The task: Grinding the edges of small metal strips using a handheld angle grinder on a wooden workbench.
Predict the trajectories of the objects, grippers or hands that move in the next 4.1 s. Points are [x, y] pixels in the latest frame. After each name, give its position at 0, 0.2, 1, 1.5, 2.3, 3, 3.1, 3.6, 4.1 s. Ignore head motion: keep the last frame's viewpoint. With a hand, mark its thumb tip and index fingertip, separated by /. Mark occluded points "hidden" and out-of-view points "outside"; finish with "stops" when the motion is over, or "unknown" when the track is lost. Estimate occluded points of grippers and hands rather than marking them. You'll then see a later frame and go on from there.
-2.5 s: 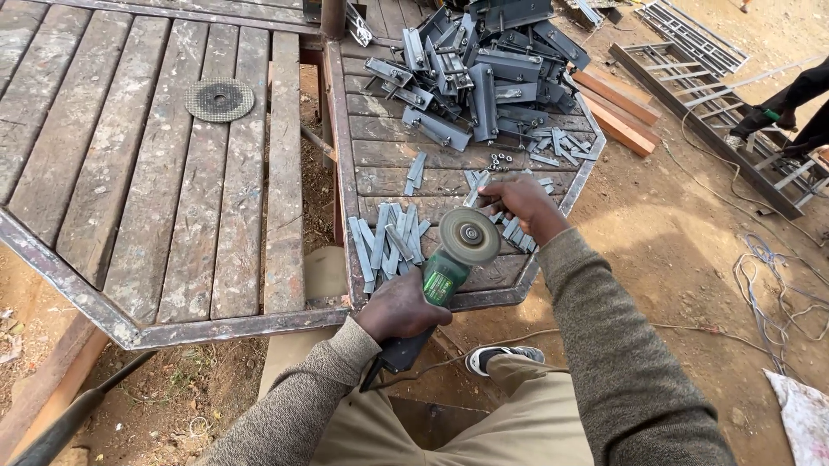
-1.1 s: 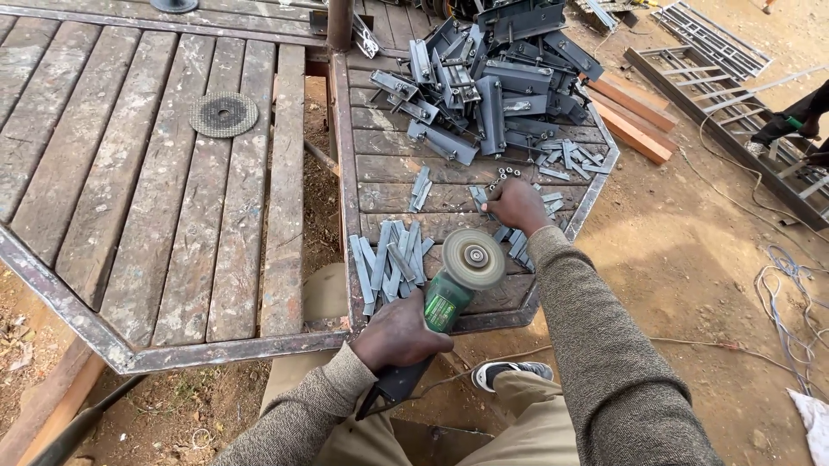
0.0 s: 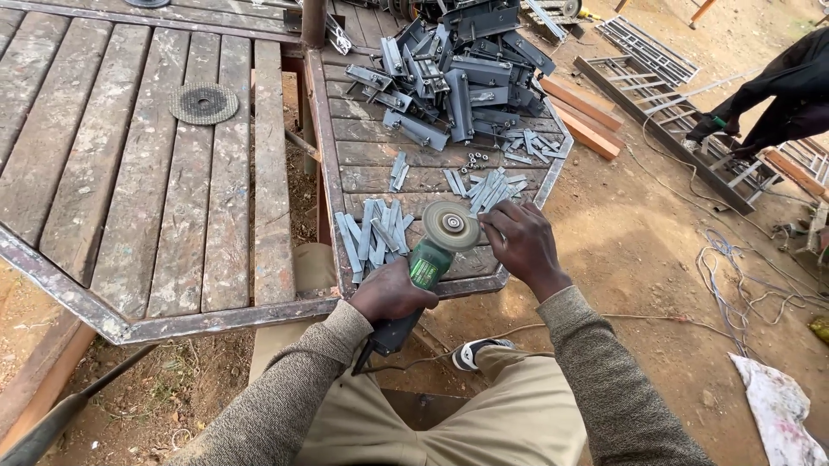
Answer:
small gray metal strip: [490, 219] [489, 227] [483, 255] [478, 264] [487, 247] [490, 237] [488, 237] [492, 217] [492, 238]
right hand: [483, 220]/[483, 221] [484, 230]/[481, 231] [480, 259]/[474, 252] [464, 257]/[461, 255] [487, 245]/[489, 246] [490, 235]/[495, 239] [489, 235]/[495, 238] [491, 213]/[491, 210] [486, 236]/[486, 240]

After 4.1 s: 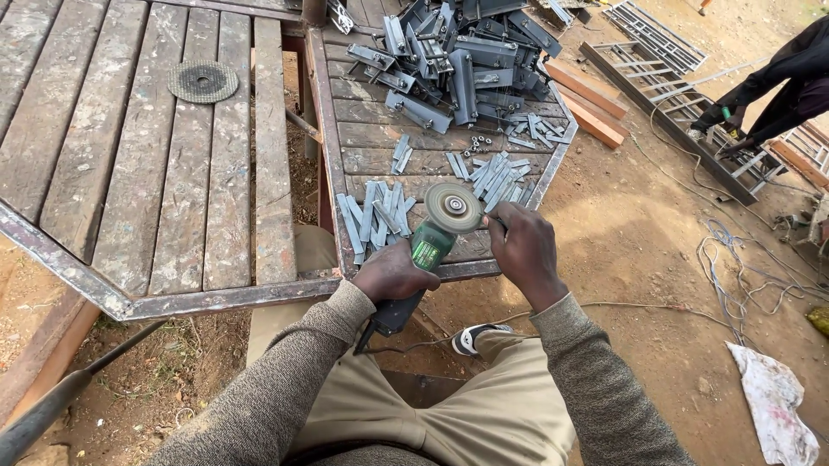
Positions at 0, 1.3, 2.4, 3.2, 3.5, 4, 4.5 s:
small gray metal strip: [495, 221] [496, 226] [510, 212] [508, 218] [507, 215] [497, 226] [489, 244]
right hand: [489, 219]/[488, 223] [498, 228]/[493, 219] [506, 226]/[511, 213] [499, 215]/[509, 214] [501, 214]/[515, 213] [489, 223]/[497, 230] [483, 239]/[485, 249]

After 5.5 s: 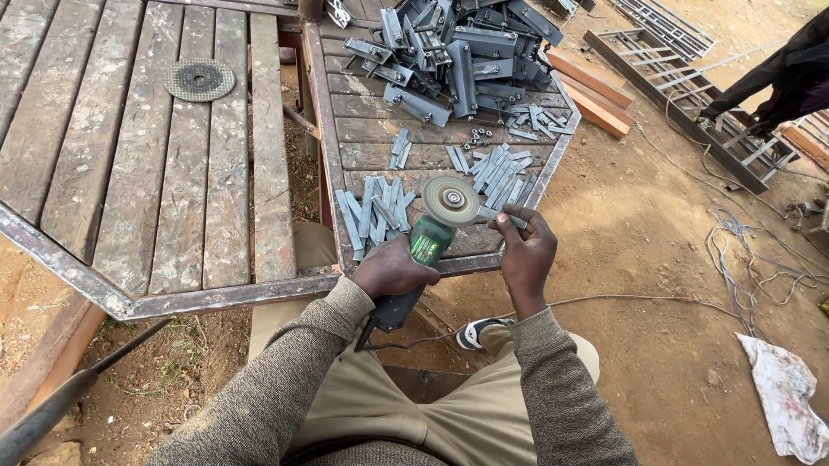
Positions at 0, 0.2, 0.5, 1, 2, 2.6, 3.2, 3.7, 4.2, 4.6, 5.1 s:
right hand: [499, 215]/[505, 208] [499, 214]/[497, 209] [501, 216]/[498, 213] [499, 214]/[495, 210] [488, 215]/[484, 212] [501, 226]/[503, 219] [496, 218]/[497, 213] [501, 226]/[502, 226] [492, 221]/[490, 223] stops

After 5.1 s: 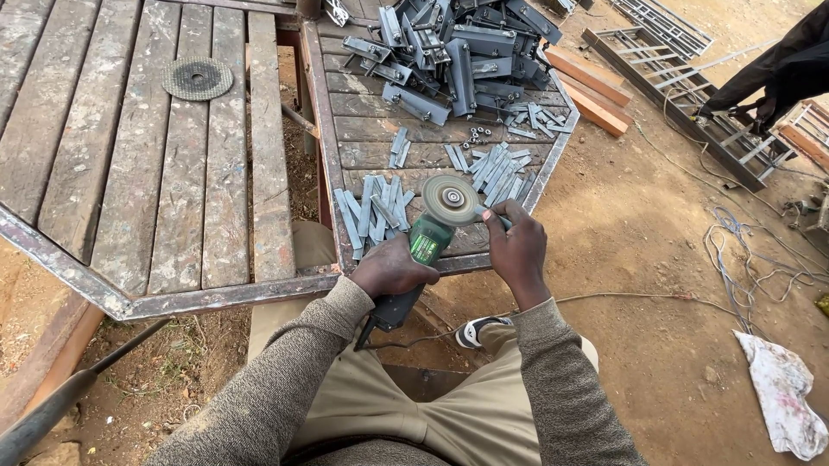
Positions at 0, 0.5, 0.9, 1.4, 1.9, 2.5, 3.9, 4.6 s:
right hand: [488, 214]/[488, 217] [481, 213]/[482, 216] [480, 216]/[481, 221] [475, 214]/[477, 217] [495, 219]/[496, 215] [493, 219]/[492, 221] [494, 222]/[493, 226] [503, 223]/[506, 224]

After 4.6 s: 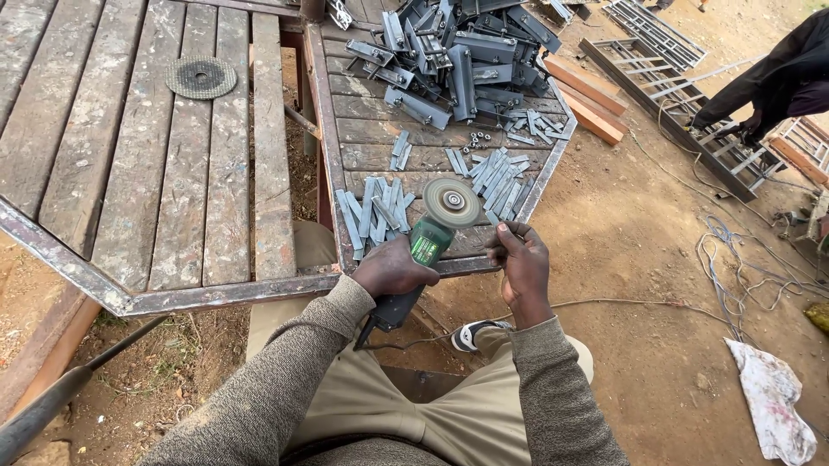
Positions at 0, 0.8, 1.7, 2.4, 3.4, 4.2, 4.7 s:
small gray metal strip: [500, 225] [503, 220] [496, 220] [491, 229] [504, 225] [490, 222] [495, 183]
right hand: [501, 225]/[503, 226] [496, 219]/[505, 220] [490, 218]/[495, 218] [488, 225]/[486, 229] [501, 222]/[504, 220] [487, 232]/[484, 226] [500, 179]/[497, 172]

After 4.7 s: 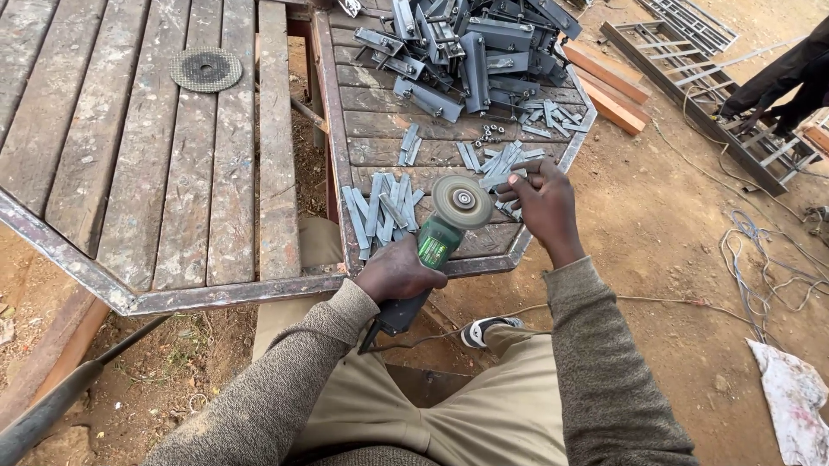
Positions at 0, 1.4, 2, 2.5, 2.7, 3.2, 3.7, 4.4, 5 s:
small gray metal strip: [473, 157] [478, 146] [516, 206] [502, 219] [505, 227] [501, 227] [517, 222] [500, 224] [505, 223]
right hand: [514, 178]/[511, 171] [479, 145]/[484, 136] [510, 191]/[510, 188] [491, 218]/[490, 214] [498, 225]/[497, 223] [490, 224]/[488, 219] [524, 219]/[516, 228] [507, 223]/[507, 224] [504, 219]/[503, 219]

